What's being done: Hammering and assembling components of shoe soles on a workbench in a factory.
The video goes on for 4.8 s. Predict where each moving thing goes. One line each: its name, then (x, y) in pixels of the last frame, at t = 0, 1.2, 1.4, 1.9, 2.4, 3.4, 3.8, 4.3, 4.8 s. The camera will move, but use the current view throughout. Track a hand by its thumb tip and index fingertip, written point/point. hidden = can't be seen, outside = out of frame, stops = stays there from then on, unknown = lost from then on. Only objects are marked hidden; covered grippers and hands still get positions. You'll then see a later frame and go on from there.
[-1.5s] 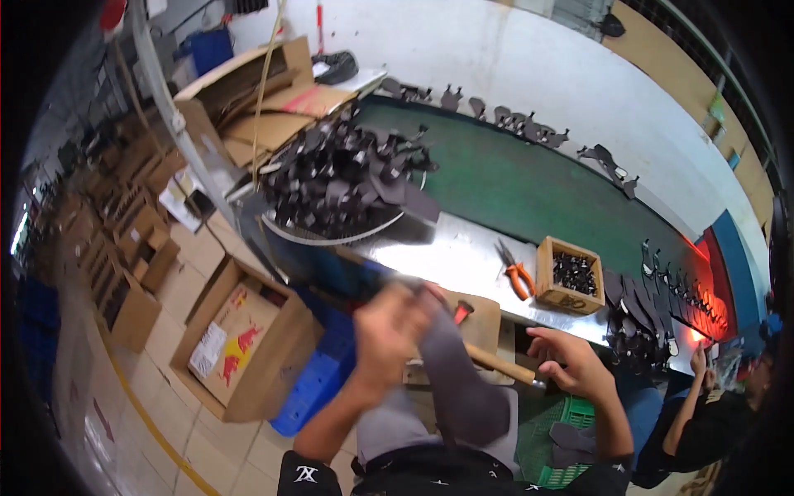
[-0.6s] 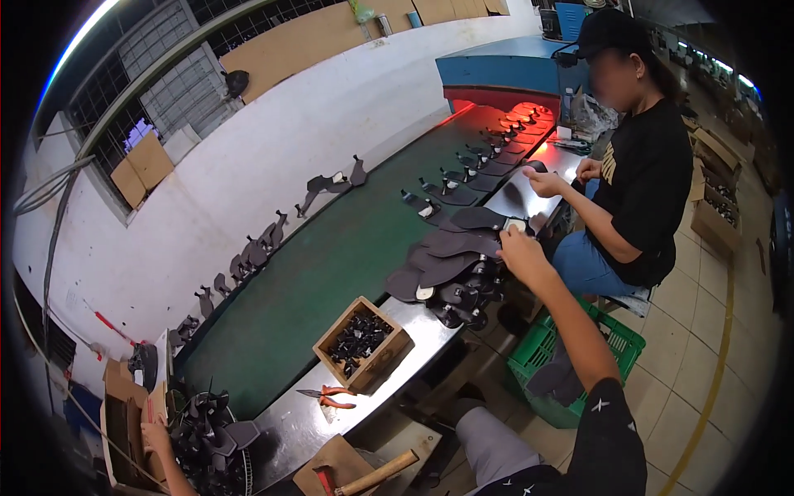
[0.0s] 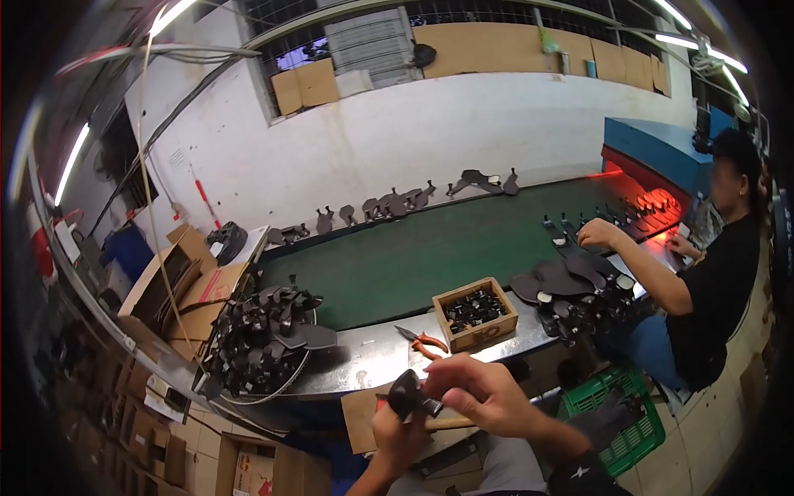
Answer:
red-headed hammer with wooden handle: (444, 422) (541, 407) (543, 395) (544, 375) (472, 407) (379, 401) (397, 378) (405, 392) (407, 403)
dark heeled shoe sole: (409, 398) hidden hidden (388, 398) (388, 398) (412, 444) (411, 445) (410, 444) (416, 452)
small black heel tip: hidden hidden (469, 306) (482, 382) (421, 444) (396, 407) (390, 398) (394, 399) hidden
left hand: (428, 406)/(417, 387) (472, 314)/(476, 307) (469, 315)/(470, 304) (469, 390)/(467, 375) (422, 450)/(403, 427) (392, 405)/(386, 395) (394, 405)/(393, 395) (401, 411)/(375, 383) (399, 411)/(394, 396)
right hand: (440, 403)/(429, 366) (526, 421)/(531, 419) (525, 408)/(527, 407) (492, 399)/(491, 381) (433, 450)/(430, 439) (404, 403)/(393, 396) (406, 400)/(407, 391) (408, 417)/(403, 396) (419, 412)/(415, 397)

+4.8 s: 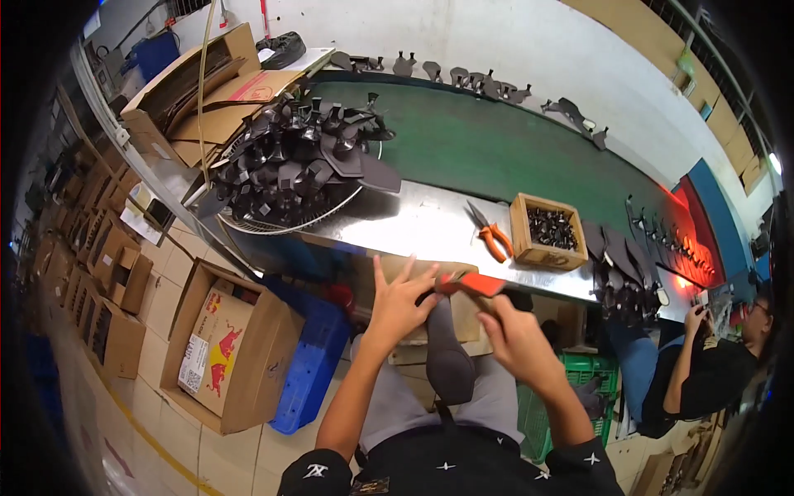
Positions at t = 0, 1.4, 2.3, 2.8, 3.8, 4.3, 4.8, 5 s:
red-headed hammer with wooden handle: (478, 291) (461, 312) (461, 312) (461, 312) (497, 333) (536, 382) (613, 328) (628, 299)
dark heeled shoe sole: (447, 351) (501, 447) (584, 376) (646, 321) hidden hidden hidden hidden
dark heeled shoe sole: hidden hidden hidden hidden (417, 313) (422, 331) stops
small black heel tip: hidden hidden hidden hidden hidden hidden (567, 253) (562, 311)
left hand: (437, 292)/(437, 272) (506, 425)/(508, 445) (581, 354)/(584, 337) (576, 367)/(574, 332) (404, 260)/(400, 246) (525, 222)/(525, 214) (565, 254)/(559, 259) (557, 316)/(558, 317)
right hand: (484, 307)/(484, 287) (538, 397)/(493, 416) (559, 399)/(547, 381) (649, 327)/(654, 325) (516, 350)/(520, 341) (521, 395)/(521, 398) (585, 337)/(583, 323) (591, 324)/(580, 301)

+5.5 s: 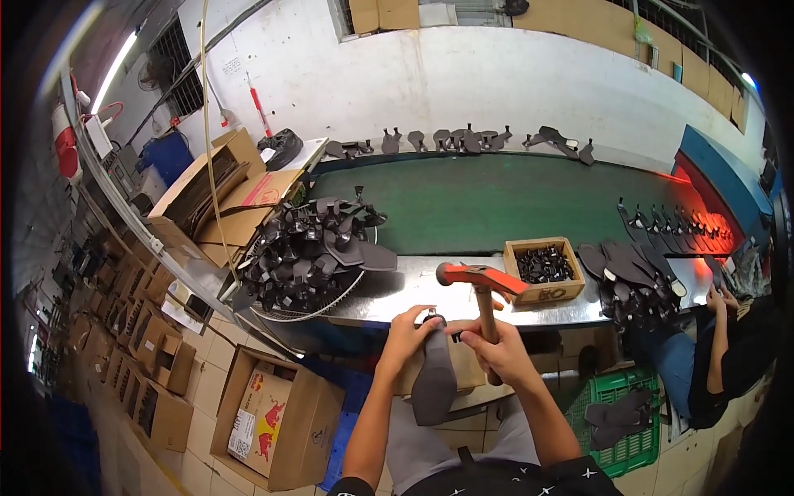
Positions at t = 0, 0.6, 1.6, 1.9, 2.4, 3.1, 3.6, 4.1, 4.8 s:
red-headed hammer with wooden handle: (484, 295) (446, 324) (492, 331) (471, 345) (489, 329) (463, 370) (463, 370) (463, 370) (454, 378)
dark heeled shoe sole: (434, 374) (458, 394) (457, 397) (457, 397) (464, 427) (474, 472) (287, 177) hidden hidden
dark heeled shoe sole: hidden hidden hidden hidden hidden hidden hidden (641, 259) (430, 382)
small black heel tip: (433, 315) hidden (447, 347) hidden hidden hidden hidden hidden hidden
left hand: (434, 315)/(426, 304) (449, 355)/(441, 342) (451, 359)/(427, 322) (453, 361)/(405, 315) (461, 397)/(462, 393) (480, 435)/(492, 451) (275, 176)/(264, 177) (271, 186)/(251, 178) (412, 335)/(387, 309)
right hand: (464, 337)/(462, 336) (457, 345)/(454, 334) (496, 373)/(495, 345) (489, 373)/(489, 360) (496, 358)/(492, 339) (485, 405)/(462, 425) (571, 367)/(560, 367) (652, 266)/(658, 268) (497, 399)/(500, 385)

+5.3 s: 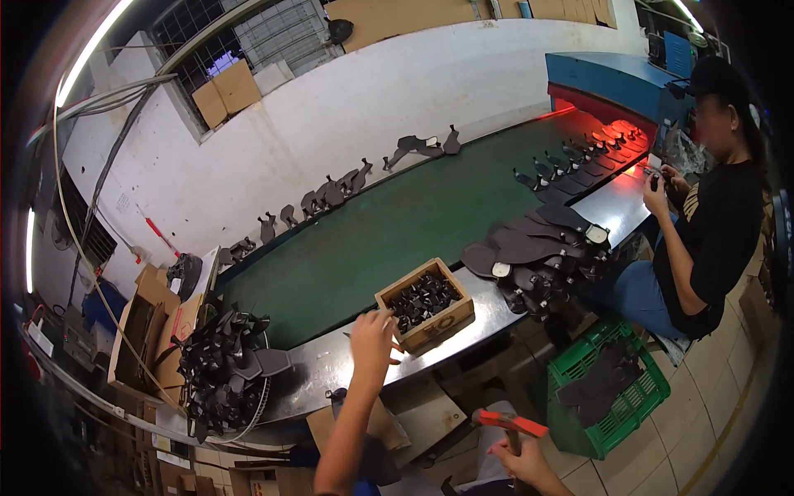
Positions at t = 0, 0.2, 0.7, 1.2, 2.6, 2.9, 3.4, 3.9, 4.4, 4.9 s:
red-headed hammer with wooden handle: (511, 429) (500, 423) (515, 365) (411, 395) (357, 418) (359, 412) (369, 414) (362, 408) (386, 441) (386, 441)
dark heeled shoe sole: (373, 456) (373, 456) (373, 456) (373, 456) (402, 455) (401, 453) (402, 455) (405, 474) outside outside
small black heel tip: hidden hidden (389, 328) (364, 424) hidden (361, 417) hidden hidden hidden hidden
left hand: (393, 326)/(390, 318) (399, 315)/(396, 317) (386, 323)/(391, 329) (357, 430)/(361, 430) (365, 427)/(357, 417) (364, 424)/(359, 414) (375, 428)/(320, 403) (378, 460)/(377, 449) outside outside
right hand: (490, 452)/(491, 446) (495, 433)/(499, 426) (492, 379)/(489, 368) (370, 433)/(370, 413) (371, 423)/(359, 417) (365, 433)/(361, 419) (383, 432)/(373, 420) (367, 421)/(351, 403) outside outside

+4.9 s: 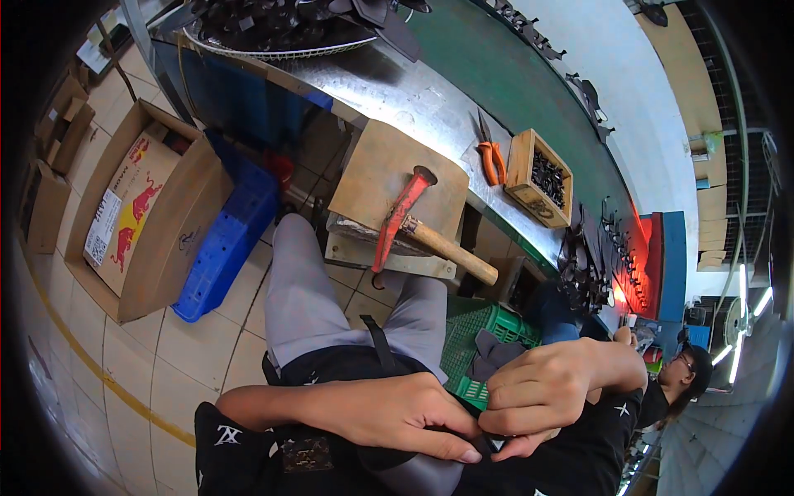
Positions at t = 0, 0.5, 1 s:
dark heeled shoe sole: (440, 467) (431, 447) outside
left hand: (473, 460)/(469, 448) (464, 420)/(442, 410) outside
right hand: (494, 449)/(483, 424) (486, 421)/(460, 376) (543, 296)/(532, 294)

